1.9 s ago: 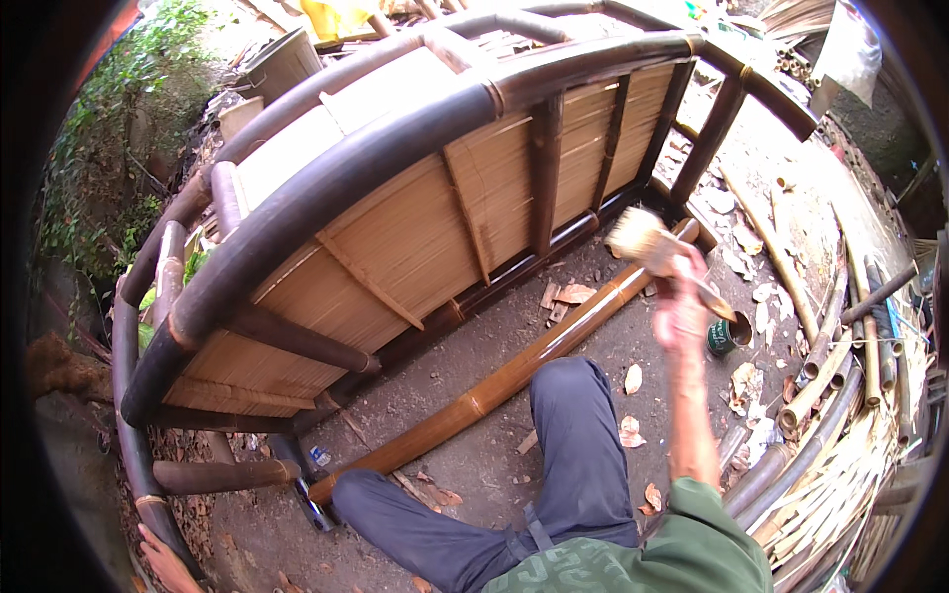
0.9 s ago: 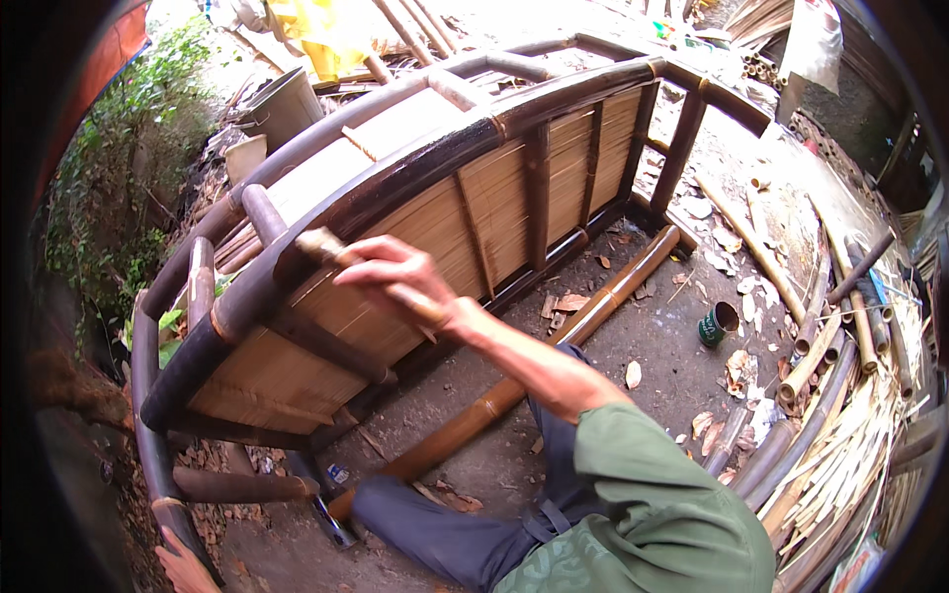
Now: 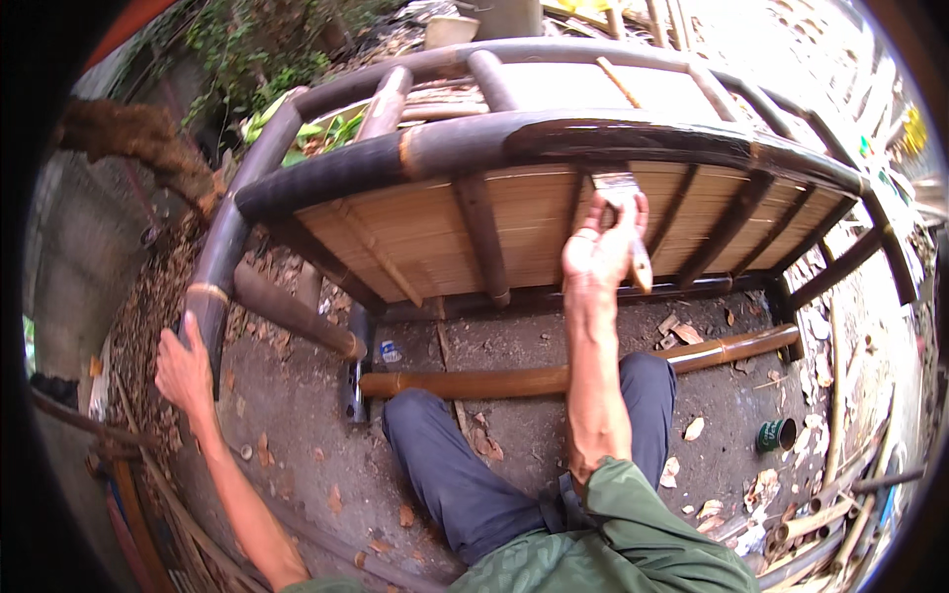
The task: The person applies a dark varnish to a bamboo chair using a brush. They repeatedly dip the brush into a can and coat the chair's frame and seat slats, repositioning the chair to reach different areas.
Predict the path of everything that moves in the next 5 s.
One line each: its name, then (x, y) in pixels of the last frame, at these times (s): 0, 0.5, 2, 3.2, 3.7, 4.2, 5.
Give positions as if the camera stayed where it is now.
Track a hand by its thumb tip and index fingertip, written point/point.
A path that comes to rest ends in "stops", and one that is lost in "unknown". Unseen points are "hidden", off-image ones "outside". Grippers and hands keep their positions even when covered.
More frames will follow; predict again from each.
wooden-handled paintbrush: (626, 222) (405, 226) (387, 345) (355, 287) (437, 345) (523, 333) (415, 326)
left hand: (188, 318)/(171, 340) (185, 324)/(169, 344) (182, 320)/(172, 348) (183, 325)/(167, 352) (168, 337)/(158, 358) (169, 340)/(147, 355) (176, 333)/(159, 353)
right hand: (633, 203)/(644, 200) (395, 237)/(383, 228) (381, 349)/(379, 349) (356, 306)/(344, 299) (440, 352)/(431, 346) (522, 344)/(512, 336) (416, 337)/(407, 329)

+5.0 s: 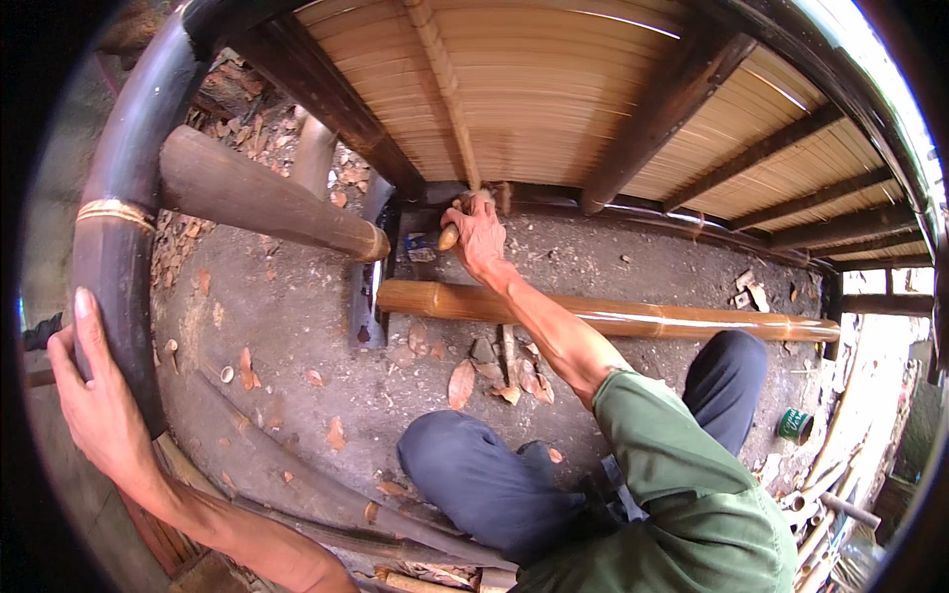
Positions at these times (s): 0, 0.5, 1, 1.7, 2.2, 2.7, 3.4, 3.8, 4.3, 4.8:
wooden-handled paintbrush: (466, 218) (416, 220) (539, 10) (212, 206) (373, 193) (354, 167) (411, 241) (384, 291) (275, 230) (400, 198)
left hand: (82, 299)/(77, 327) (95, 285)/(85, 331) (105, 277)/(88, 316) (87, 298)/(93, 316) (82, 296)/(88, 318) (84, 304)/(89, 325) (72, 284)/(81, 322) (79, 287)/(86, 316) (85, 291)/(89, 317) (82, 278)/(89, 307)
right hand: (465, 233)/(453, 222) (420, 223)/(409, 225) (528, 39)/(523, 3) (196, 203)/(183, 200) (341, 184)/(339, 181) (334, 175)/(332, 174) (402, 228)/(398, 228) (385, 296)/(374, 293) (294, 265)/(266, 261) (356, 191)/(351, 194)

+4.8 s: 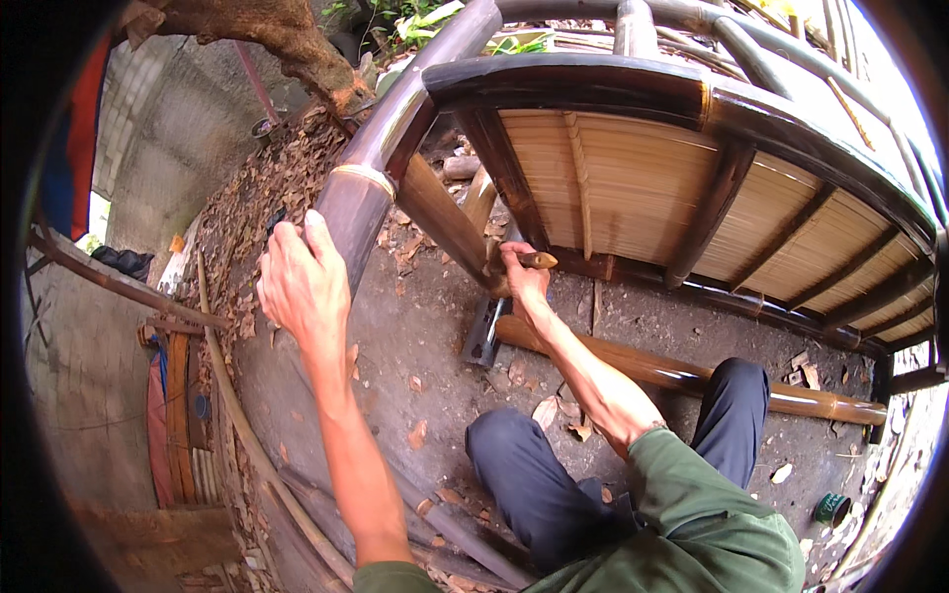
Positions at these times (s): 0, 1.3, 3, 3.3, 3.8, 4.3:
wooden-handled paintbrush: (519, 261) (412, 279) (392, 141) (636, 139) (920, 247) hidden
left hand: (304, 232)/(289, 254) (290, 212)/(287, 248) (264, 287)/(285, 265) (265, 291)/(279, 271) (262, 284)/(275, 264) (254, 277)/(266, 260)
right hand: (489, 250)/(485, 252) (397, 273)/(401, 260) (372, 154)/(360, 144) (626, 131)/(624, 112) (918, 234)/(919, 222) unknown

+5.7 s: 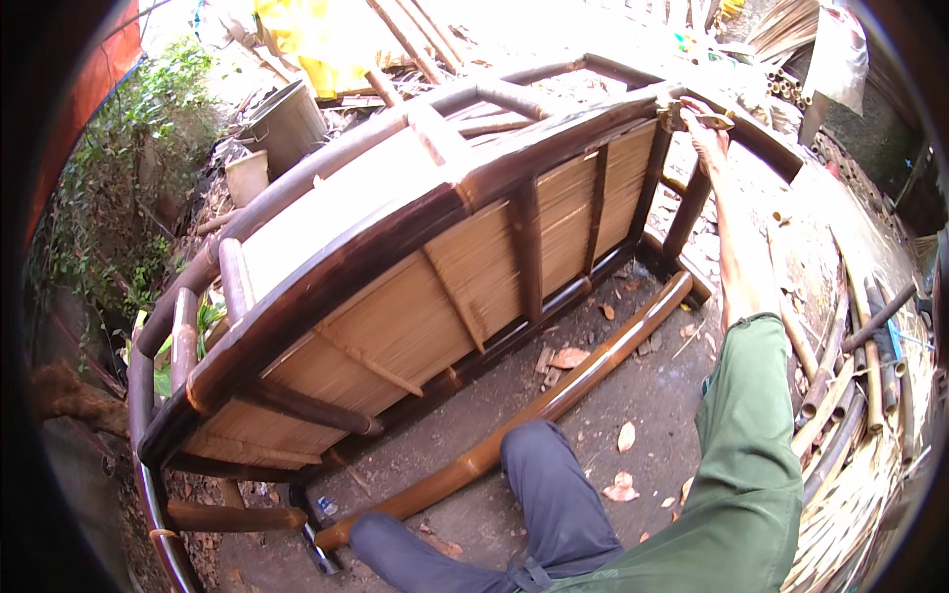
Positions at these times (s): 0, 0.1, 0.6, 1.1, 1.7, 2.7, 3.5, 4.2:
wooden-handled paintbrush: (694, 116) (692, 102) (679, 120) (255, 414) (208, 544) (394, 509) (541, 388) (519, 427)
right hand: (678, 113)/(679, 101) (685, 98)/(684, 88) (661, 119)/(657, 112) (253, 412)/(236, 408) (202, 546)/(195, 538) (392, 512)/(390, 508) (539, 393)/(544, 389) (516, 428)/(511, 424)

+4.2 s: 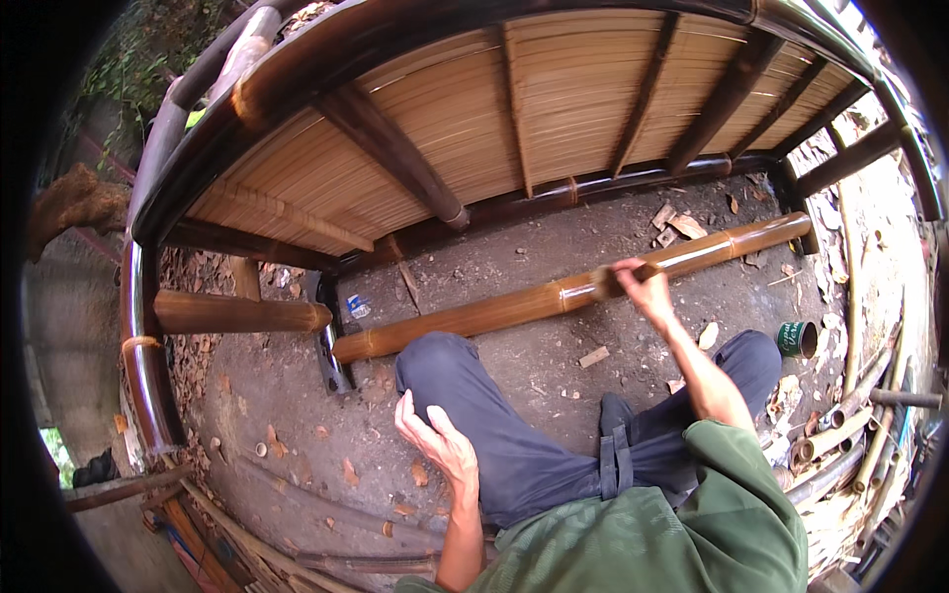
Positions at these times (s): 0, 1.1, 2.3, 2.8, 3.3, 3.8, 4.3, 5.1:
wooden-handled paintbrush: (626, 274) (490, 282) (782, 369) (779, 374) (807, 412) (896, 449) hidden hidden
small green varnish can: (796, 339) (796, 339) (796, 339) (797, 341) (821, 356) hidden hidden hidden
left hand: (432, 409)/(409, 396) (403, 434)/(384, 422) (407, 368)/(383, 354) (425, 367)/(403, 355) (426, 426)/(407, 402) (783, 559)/(831, 398) unknown
right hand: (623, 273)/(619, 268) (498, 285)/(483, 280) (798, 358)/(788, 359) (797, 362)/(791, 365) (811, 393)/(801, 398) (902, 449)/(886, 448) unknown

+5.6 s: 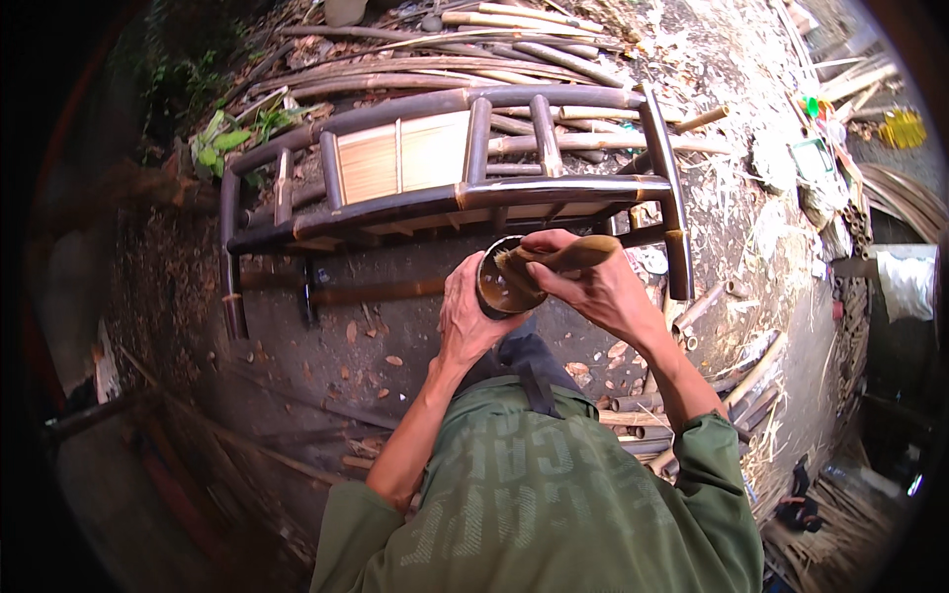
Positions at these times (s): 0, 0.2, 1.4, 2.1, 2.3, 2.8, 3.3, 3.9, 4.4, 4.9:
wooden-handled paintbrush: (549, 259) (522, 263) (469, 227) (461, 101) (457, 94) (594, 99) (647, 100) (651, 91) (690, 319) (677, 120)
small green varnish can: (507, 277) (509, 276) (400, 258) (396, 213) (408, 198) (436, 167) (452, 147) (454, 158) (459, 161) (458, 150)
left hand: (523, 311)/(482, 252) (525, 309)/(480, 249) (422, 285)/(379, 237) (415, 232)/(368, 203) (427, 219)/(376, 195) (453, 188)/(407, 156) (465, 169)/(426, 136) (470, 181)/(428, 148) (471, 183)/(433, 149) (469, 171)/(433, 134)
right hand: (536, 272)/(531, 243) (512, 269)/(508, 248) (469, 220)/(464, 211) (453, 97)/(452, 92) (445, 95)/(444, 91) (585, 94)/(582, 95) (645, 108)/(639, 102) (650, 95)/(648, 95) (687, 314)/(683, 310) (671, 117)/(672, 116)

